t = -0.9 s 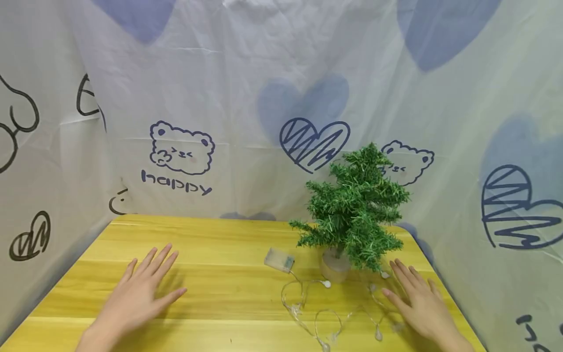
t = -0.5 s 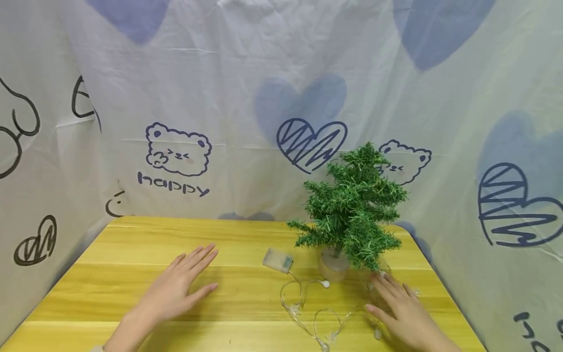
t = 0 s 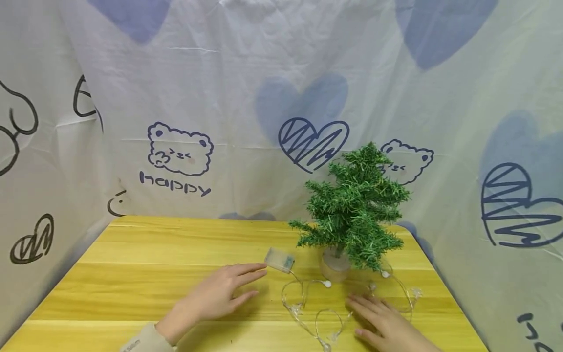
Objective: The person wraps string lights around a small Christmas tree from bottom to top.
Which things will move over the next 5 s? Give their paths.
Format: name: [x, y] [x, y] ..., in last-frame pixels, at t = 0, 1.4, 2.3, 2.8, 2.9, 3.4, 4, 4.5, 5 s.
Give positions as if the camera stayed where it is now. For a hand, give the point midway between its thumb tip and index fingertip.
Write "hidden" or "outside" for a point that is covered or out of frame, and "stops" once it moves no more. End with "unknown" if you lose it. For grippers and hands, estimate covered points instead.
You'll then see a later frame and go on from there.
string lights with battery box: [337, 311] [341, 314] [344, 307] [345, 306] [347, 306] [352, 288] [359, 276] [367, 277] [375, 266]
left hand: [262, 277] [289, 285] [300, 304] [298, 308] [295, 307] [296, 279] [292, 267] [288, 270] [299, 258]
right hand: [343, 306] [354, 302] [373, 286] [374, 284] [377, 283] [405, 272] [433, 266] [447, 256] [450, 233]

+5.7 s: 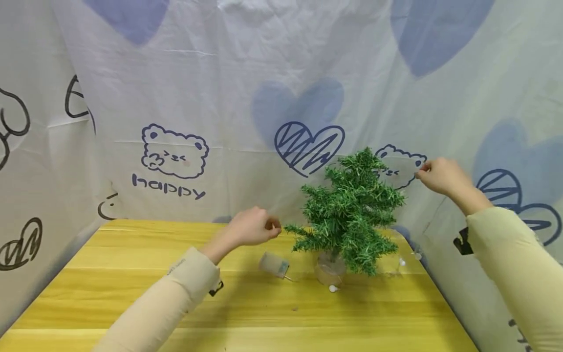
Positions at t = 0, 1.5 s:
string lights with battery box: [343, 259] [346, 188]
left hand: [280, 228] [346, 139]
right hand: [408, 174] [357, 144]

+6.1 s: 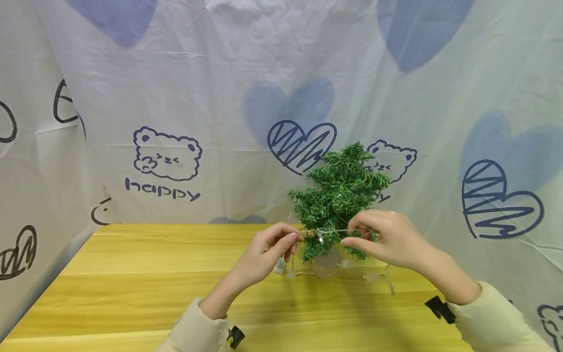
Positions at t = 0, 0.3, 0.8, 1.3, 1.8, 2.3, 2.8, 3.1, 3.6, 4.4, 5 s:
string lights with battery box: [322, 239] [324, 241] [331, 248] [348, 244] [358, 218] [354, 227] [361, 243] [367, 248] [364, 238] [341, 215] [337, 205]
left hand: [297, 236] [295, 238] [301, 248] [302, 242] [286, 215] [300, 229] [316, 244] [317, 250] [297, 221] [320, 152] [334, 152]
right hand: [341, 236] [357, 243] [384, 232] [430, 221] [448, 201] [523, 189] [522, 194] [516, 186] [493, 175] [391, 153] [353, 148]

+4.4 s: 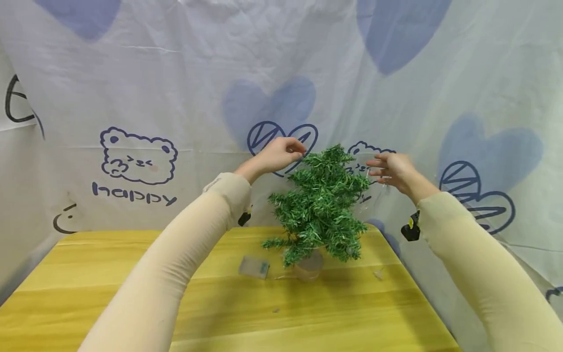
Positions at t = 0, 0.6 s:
left hand: [301, 154] [316, 153]
right hand: [371, 155] [335, 150]

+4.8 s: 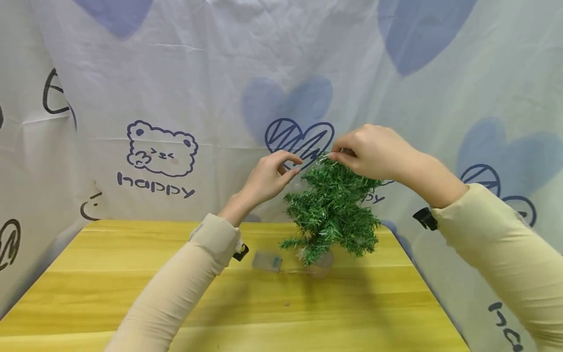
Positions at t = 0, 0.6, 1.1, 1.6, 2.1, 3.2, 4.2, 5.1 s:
string lights with battery box: [325, 196] [325, 188] [330, 178] [341, 184] [352, 208] [349, 200] [348, 195] [336, 195]
left hand: [299, 168] [313, 170] [302, 169] [311, 185] [325, 208] [328, 199] [324, 180] [336, 134]
right hand: [327, 160] [328, 175] [357, 175] [397, 176] [419, 200] [414, 143] [415, 152] [351, 129]

